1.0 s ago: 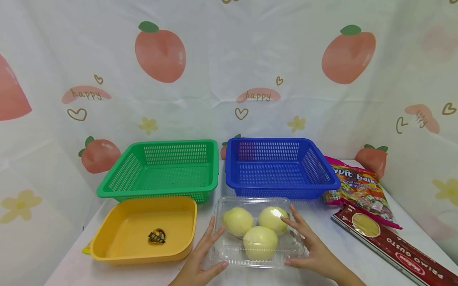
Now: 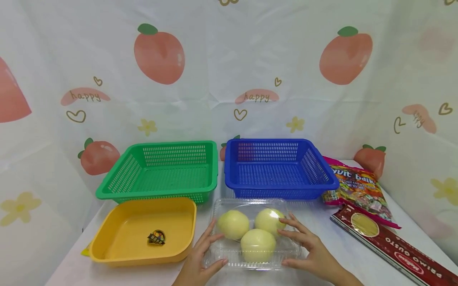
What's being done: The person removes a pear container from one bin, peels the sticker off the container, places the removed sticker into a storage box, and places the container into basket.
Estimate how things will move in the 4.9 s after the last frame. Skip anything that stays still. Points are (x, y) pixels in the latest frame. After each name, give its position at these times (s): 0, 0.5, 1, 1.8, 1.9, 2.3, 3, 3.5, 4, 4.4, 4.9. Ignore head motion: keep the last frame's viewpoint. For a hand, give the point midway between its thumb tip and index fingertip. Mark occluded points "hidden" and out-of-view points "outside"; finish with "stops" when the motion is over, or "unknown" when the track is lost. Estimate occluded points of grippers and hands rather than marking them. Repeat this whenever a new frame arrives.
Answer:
clear plastic container of pears: (253, 234) (252, 232) (249, 220) (219, 185) (215, 181) (200, 169) (178, 160) (174, 164) (175, 172) stops
left hand: (224, 250) (224, 251) (217, 242) (186, 202) (181, 197) (164, 178) (147, 158) (146, 159) (150, 163) (151, 165) (152, 167)
right hand: (279, 248) (281, 251) (279, 238) (245, 198) (239, 193) (219, 172) (194, 152) (190, 154) (190, 158) (190, 160) (190, 163)

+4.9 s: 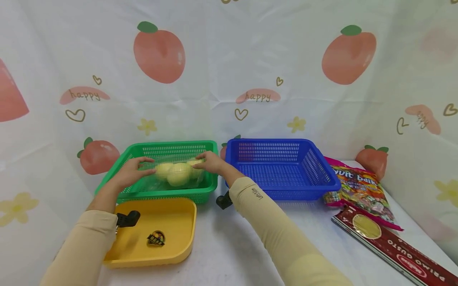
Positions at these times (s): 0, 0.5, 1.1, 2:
right hand: (190, 163) (190, 167) (189, 174) unknown

